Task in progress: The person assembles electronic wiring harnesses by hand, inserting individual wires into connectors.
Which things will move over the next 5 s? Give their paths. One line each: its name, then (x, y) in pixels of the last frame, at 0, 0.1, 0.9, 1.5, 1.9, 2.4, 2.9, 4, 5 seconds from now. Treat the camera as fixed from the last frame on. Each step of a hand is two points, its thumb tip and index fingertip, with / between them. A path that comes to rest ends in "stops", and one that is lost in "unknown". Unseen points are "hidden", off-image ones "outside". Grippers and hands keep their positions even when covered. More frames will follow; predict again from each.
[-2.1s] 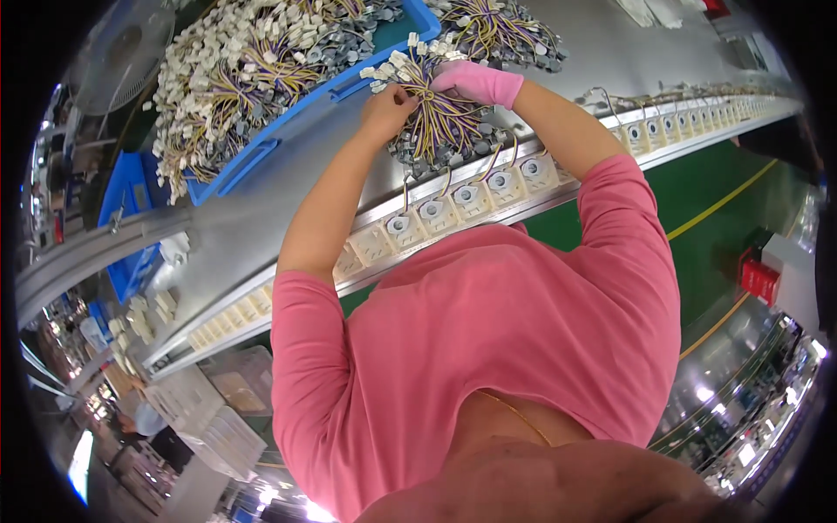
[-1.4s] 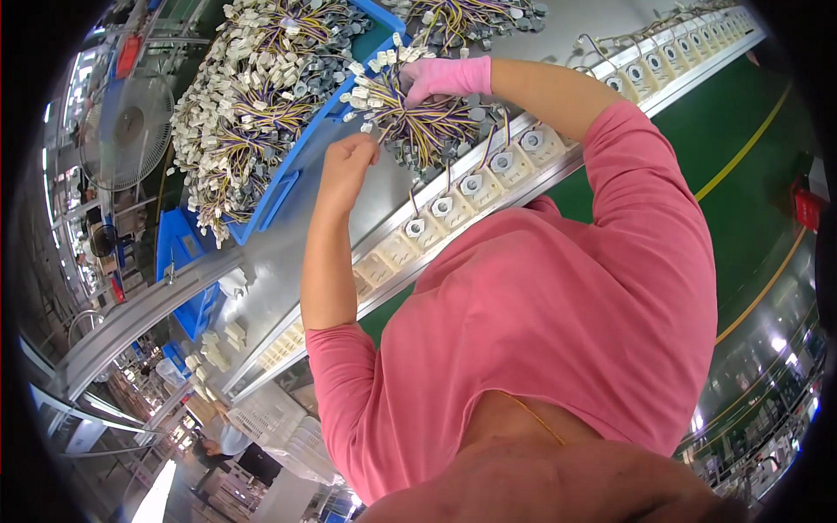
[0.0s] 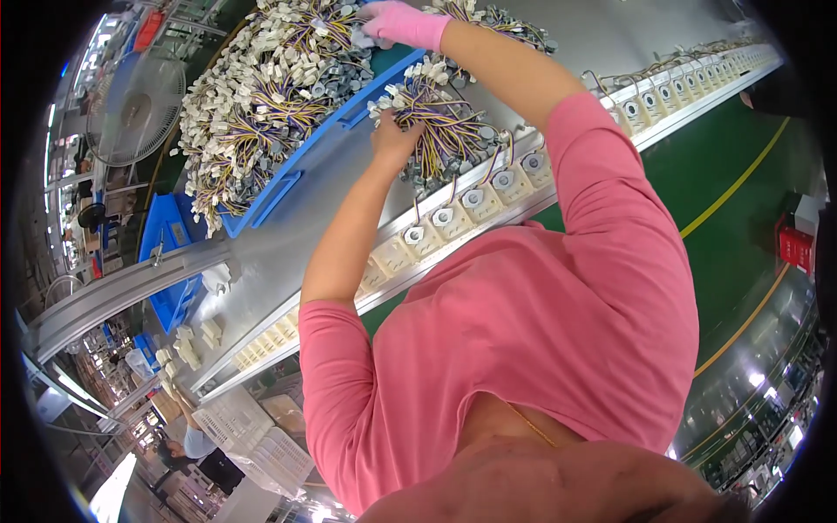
bundle of purple and yellow wire harnesses: (435, 128) (429, 126) (452, 105) (469, 85) (469, 85) (469, 85) (469, 85) (469, 85) (432, 131)
bundle of purple and yellow wire harnesses: (500, 29) (500, 29) (476, 38) (498, 65) (494, 70) (490, 67) (488, 68) (506, 40) (537, 44)
left hand: (418, 126)/(390, 115) (417, 125)/(396, 118) (433, 104)/(416, 86) (452, 54)/(451, 69) (385, 42)/(394, 53) (486, 79)/(450, 69) (492, 94)/(459, 84) (451, 22)/(450, 22) (429, 117)/(413, 127)
right hand: (363, 30)/(359, 30) (375, 26)/(371, 26) (473, 45)/(472, 40) (482, 56)/(482, 59) (492, 65)/(486, 63) (505, 10)/(507, 10) (379, 38)/(374, 37) outside (450, 107)/(446, 95)

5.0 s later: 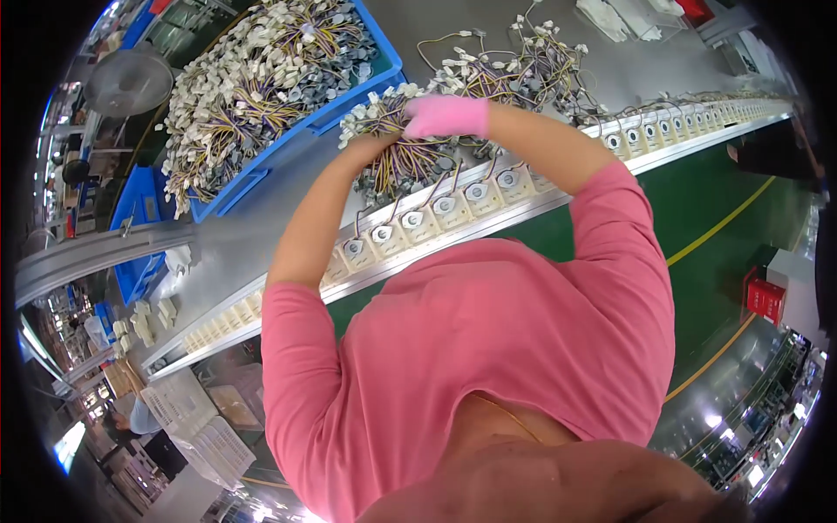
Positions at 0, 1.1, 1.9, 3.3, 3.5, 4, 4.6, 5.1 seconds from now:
bundle of purple and yellow wire harnesses: (399, 146) (315, 133) (350, 151) (303, 178) stops
single wire harness with gray round cap: hidden hidden hidden (310, 203) (310, 190) (307, 223) (321, 246) (323, 245)
left hand: (403, 133)/(387, 140) (281, 149)/(277, 141) (309, 182)/(301, 164) (295, 174)/(322, 151) (299, 176)/(324, 185) (322, 216)/(320, 225) (332, 244)/(329, 238) (331, 242)/(329, 236)
right hand: (420, 126)/(421, 114) (337, 123)/(335, 106) (450, 70)/(454, 58) (306, 214)/(310, 211) (323, 198)/(316, 175) (332, 234)/(326, 214) (351, 257)/(338, 244) (344, 260)/(341, 247)

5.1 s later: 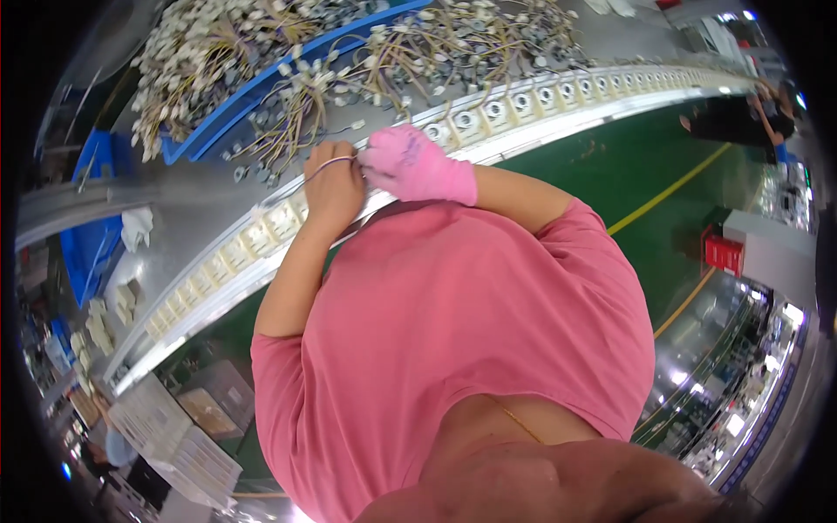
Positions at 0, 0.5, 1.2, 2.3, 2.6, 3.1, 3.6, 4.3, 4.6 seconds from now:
single wire harness with gray round cap: (351, 158) (358, 154) (358, 154) (367, 151) (375, 145) (374, 140) hidden hidden hidden
single wire harness with gray round cap: hidden hidden hidden hidden (357, 88) (309, 70) (305, 155) (304, 154) (323, 170)
left hand: (353, 162)/(350, 155) (362, 160)/(356, 157) (363, 158)/(358, 152) (366, 158)/(360, 151) (367, 157)/(363, 156) (355, 111)/(318, 82) (278, 120)/(307, 98) (300, 135)/(303, 161) (331, 178)/(324, 178)
right hand: (373, 178)/(368, 163) (392, 158)/(375, 147) (380, 150)/(371, 138) (369, 122)/(374, 110) (370, 91)/(372, 83) (307, 86)/(305, 91) (309, 159)/(306, 139) (323, 160)/(314, 144) (347, 187)/(347, 169)

